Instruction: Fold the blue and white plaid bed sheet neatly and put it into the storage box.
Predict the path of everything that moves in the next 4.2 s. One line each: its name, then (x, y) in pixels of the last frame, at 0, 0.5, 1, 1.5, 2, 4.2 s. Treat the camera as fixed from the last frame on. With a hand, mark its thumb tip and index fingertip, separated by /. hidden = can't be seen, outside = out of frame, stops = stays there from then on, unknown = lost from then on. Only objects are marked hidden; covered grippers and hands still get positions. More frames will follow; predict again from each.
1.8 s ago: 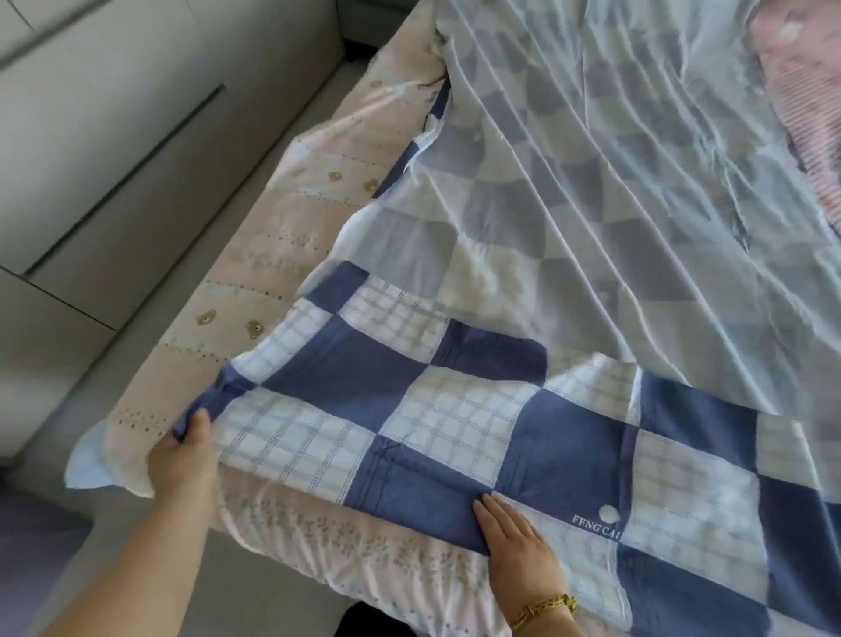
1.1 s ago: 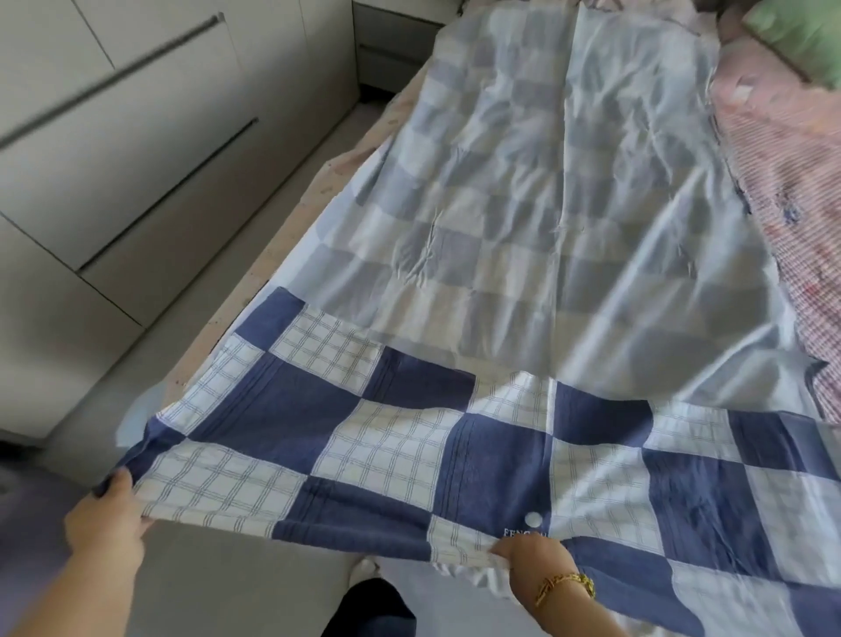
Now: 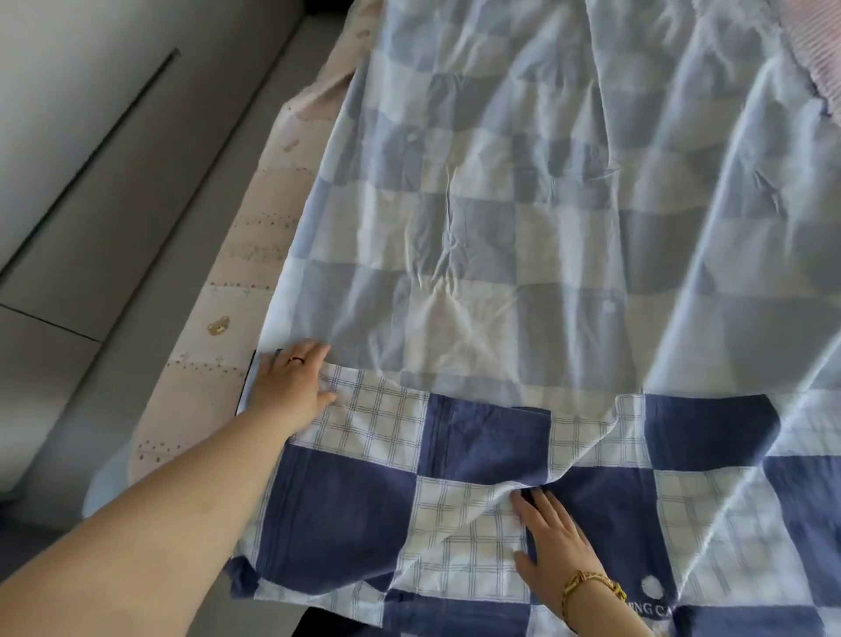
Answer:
blue and white plaid bed sheet: (552, 302) (545, 317) (561, 340) (614, 403) (740, 580) (699, 161)
left hand: (336, 383)/(324, 337) (286, 365)/(260, 337) (259, 602)/(252, 596) outside outside outside/(833, 420)
right hand: (507, 532)/(513, 465) (499, 538)/(514, 470) (526, 598)/(527, 548) outside outside outside

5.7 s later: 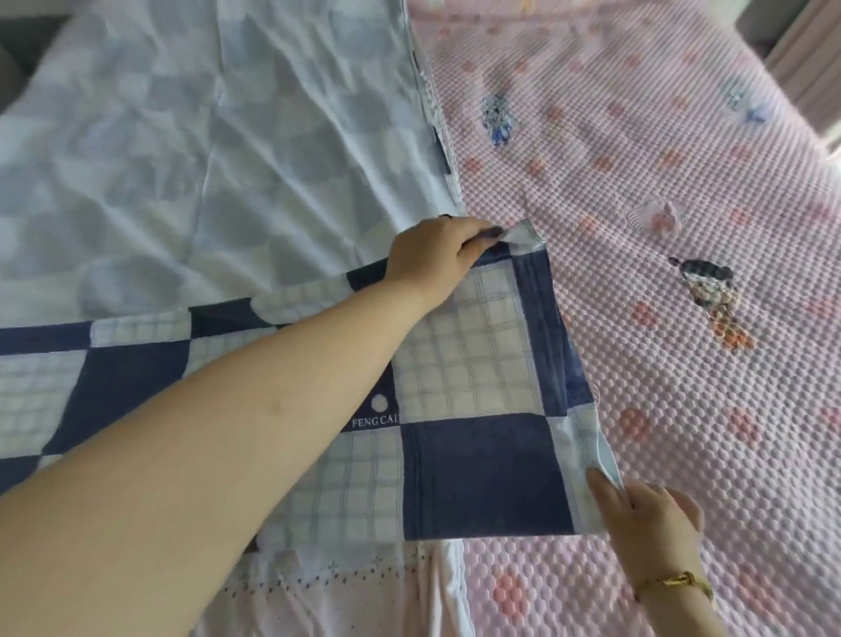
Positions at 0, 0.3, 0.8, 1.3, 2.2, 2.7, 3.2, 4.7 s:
blue and white plaid bed sheet: (263, 263) (278, 267) (277, 261) (255, 286) (220, 311) (228, 398) (149, 519) outside
left hand: (493, 224)/(491, 226) (446, 304)/(429, 285) (334, 273)/(324, 275) (320, 397)/(298, 364) (130, 497)/(162, 492) unknown
right hand: (585, 461)/(611, 520) (558, 454)/(559, 472) (541, 350)/(536, 354) (522, 433)/(533, 447) unknown

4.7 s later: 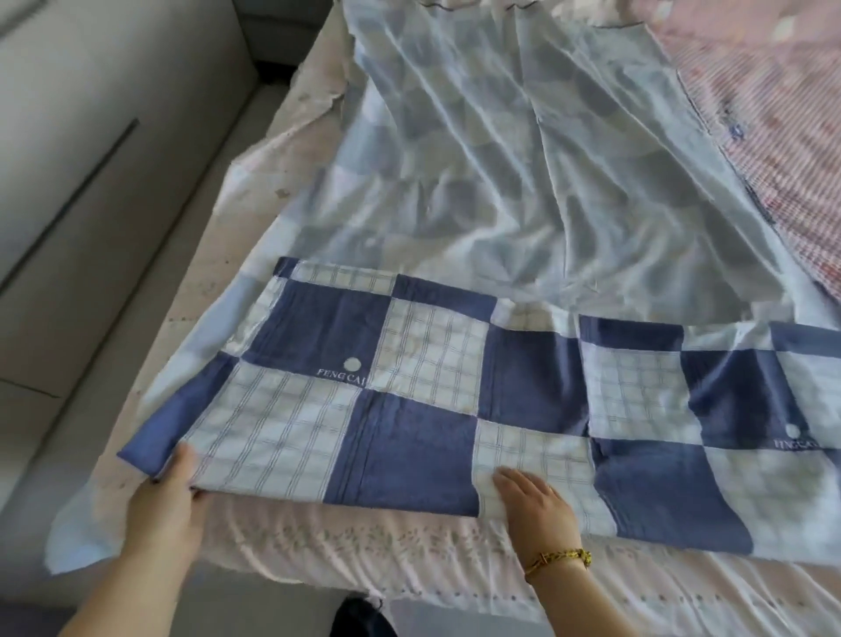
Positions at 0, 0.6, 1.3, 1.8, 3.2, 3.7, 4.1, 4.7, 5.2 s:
blue and white plaid bed sheet: (526, 302) (485, 327) (448, 301) (457, 307) (462, 342) (485, 568) (505, 559) (457, 240) (448, 226)
left hand: (181, 438)/(196, 435) (170, 503)/(171, 483) (168, 427)/(164, 435) (175, 532)/(175, 524) (44, 494)/(85, 470) outside outside (38, 249)/(76, 257) (164, 295)/(174, 310)
right hand: (522, 532)/(496, 538) (449, 572)/(432, 505) (410, 571)/(401, 478) (460, 573)/(445, 538) (593, 540)/(582, 529) outside outside (679, 303)/(656, 319) (510, 336)/(511, 315)

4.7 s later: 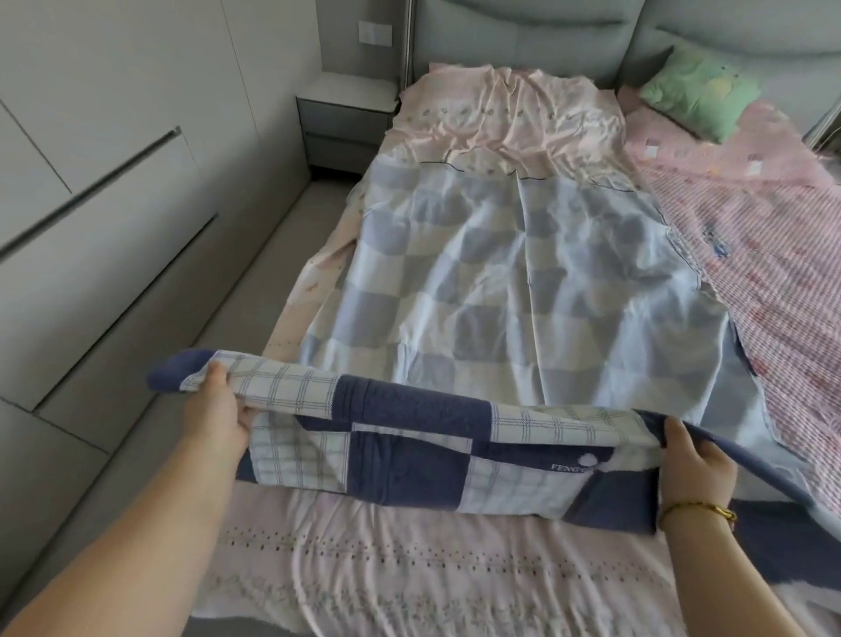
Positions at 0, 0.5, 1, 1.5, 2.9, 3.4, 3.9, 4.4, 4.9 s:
blue and white plaid bed sheet: (513, 361) (489, 332) (446, 319) (432, 316) (470, 334) (551, 352) (661, 365) (754, 356) (752, 351)
left hand: (227, 354)/(238, 356) (264, 376)/(264, 387) (298, 314)/(298, 315) (313, 289)/(308, 295) (311, 380)/(301, 361) (591, 416)/(597, 397) (820, 503)/(805, 455) outside outside
right hand: (672, 415)/(658, 424) (539, 425)/(539, 406) (428, 365)/(444, 343) (428, 365)/(442, 367) (472, 389)/(479, 365) (665, 432)/(670, 411) outside outside outside/(811, 474)

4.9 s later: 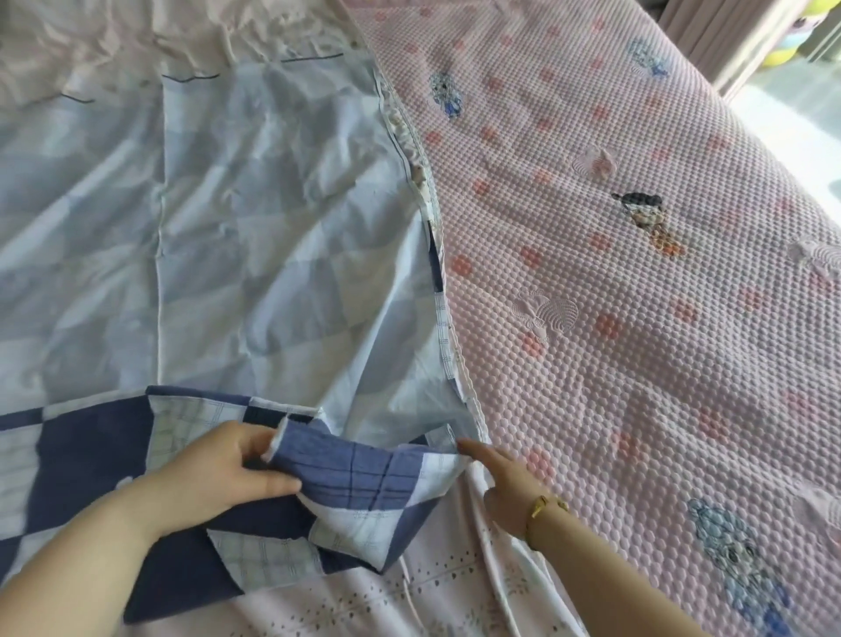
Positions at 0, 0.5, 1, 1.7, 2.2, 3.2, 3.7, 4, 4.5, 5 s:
blue and white plaid bed sheet: (223, 348) (227, 329) (301, 329) (297, 317) (278, 312) (255, 350) (196, 379) (167, 416) outside outside
left hand: (305, 525)/(332, 458) (304, 302)/(324, 308) (465, 302)/(456, 286) (378, 341)/(363, 332) (337, 326)/(320, 338) (313, 464)/(325, 485) (208, 542)/(227, 536) (122, 599)/(162, 576) outside outside
right hand: (494, 478)/(447, 428) (498, 447)/(515, 490) (558, 447)/(564, 462) (547, 448)/(555, 465) (477, 297)/(484, 297) (558, 447)/(565, 473) (525, 456)/(516, 466) unknown

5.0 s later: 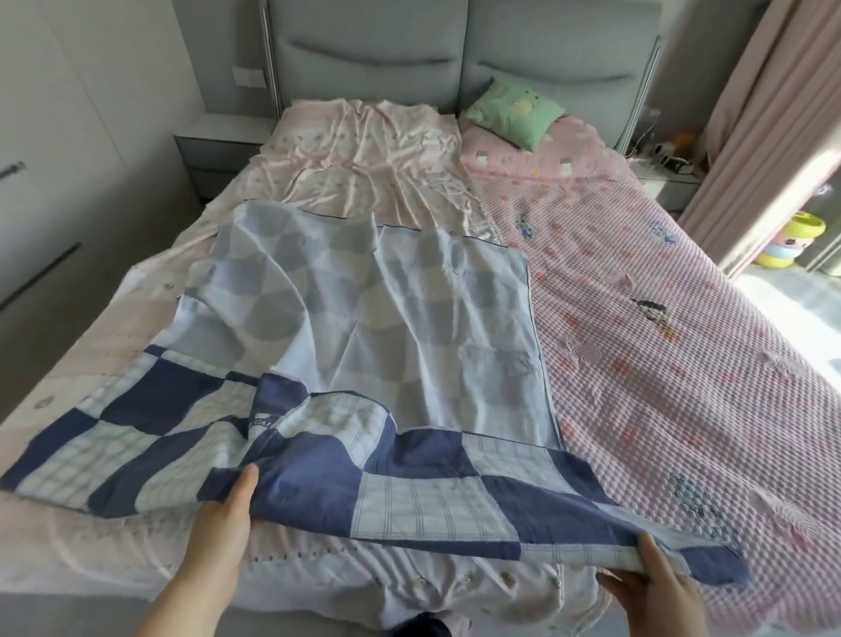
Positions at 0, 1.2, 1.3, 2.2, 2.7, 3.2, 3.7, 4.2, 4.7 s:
blue and white plaid bed sheet: (361, 387) (377, 303) (370, 303) (258, 290) (174, 249) (231, 263) (174, 287) (221, 295) (233, 299)
left hand: (254, 458)/(264, 469) (352, 336)/(340, 327) (326, 361)/(314, 353) (92, 358)/(93, 356) (49, 313)/(62, 297) (154, 345)/(166, 350) (27, 365)/outside (73, 347)/(68, 349) (66, 361)/(54, 362)
right hand: (624, 525)/(610, 517) (502, 352)/(505, 348) (484, 367)/(487, 360) (178, 347)/(174, 333) (116, 327)/(121, 328) (170, 299)/(157, 287) (115, 257)/(127, 242) (214, 307)/(226, 311) (218, 319)/(238, 294)

